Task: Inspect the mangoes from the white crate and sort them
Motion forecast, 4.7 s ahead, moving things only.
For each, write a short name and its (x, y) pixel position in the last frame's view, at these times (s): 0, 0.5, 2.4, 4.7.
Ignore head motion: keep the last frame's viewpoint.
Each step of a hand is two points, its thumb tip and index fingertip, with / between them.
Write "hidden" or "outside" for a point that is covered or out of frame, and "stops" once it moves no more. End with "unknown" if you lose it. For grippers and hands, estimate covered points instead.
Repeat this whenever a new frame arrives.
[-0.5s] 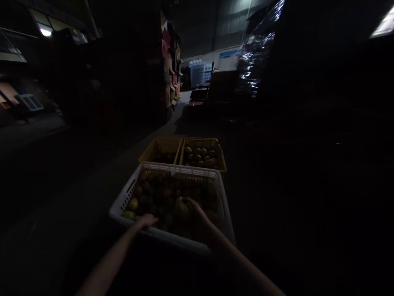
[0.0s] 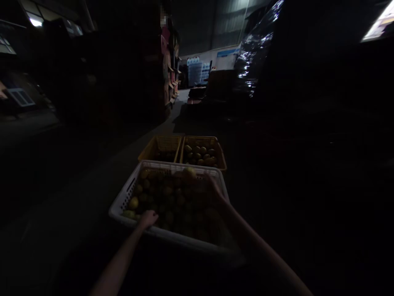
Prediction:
left hand: (156, 217)/(156, 220) (155, 218)/(156, 220) (186, 182)/(186, 157) (176, 165)/(186, 165)

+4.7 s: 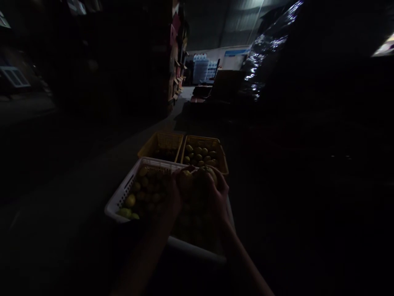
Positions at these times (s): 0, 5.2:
orange-yellow mango: (185, 180) (179, 175)
left hand: (182, 168)/(192, 168) (172, 169)/(179, 164)

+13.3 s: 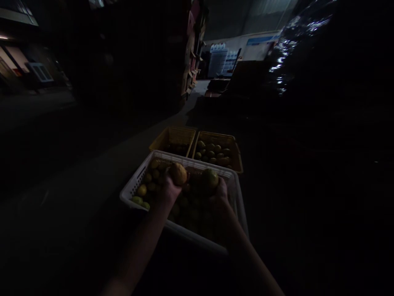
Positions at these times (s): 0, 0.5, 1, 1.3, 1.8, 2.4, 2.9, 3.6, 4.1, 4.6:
large green mango: (210, 180) (206, 179) (202, 178) (204, 180) (203, 182) (202, 183) (202, 183) (202, 177) (203, 175) (210, 177)
orange-yellow mango: (178, 174) (181, 176) (184, 177) (186, 179) (185, 180) (185, 180) (185, 180) (179, 169) stops

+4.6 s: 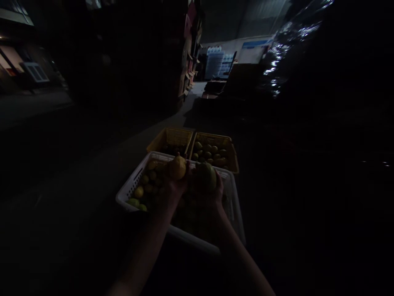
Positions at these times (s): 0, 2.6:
large green mango: (205, 178) (207, 158)
left hand: (171, 161)/(178, 153) (163, 186)/(168, 188)
right hand: (212, 169)/(203, 164) (231, 166)/(230, 162)

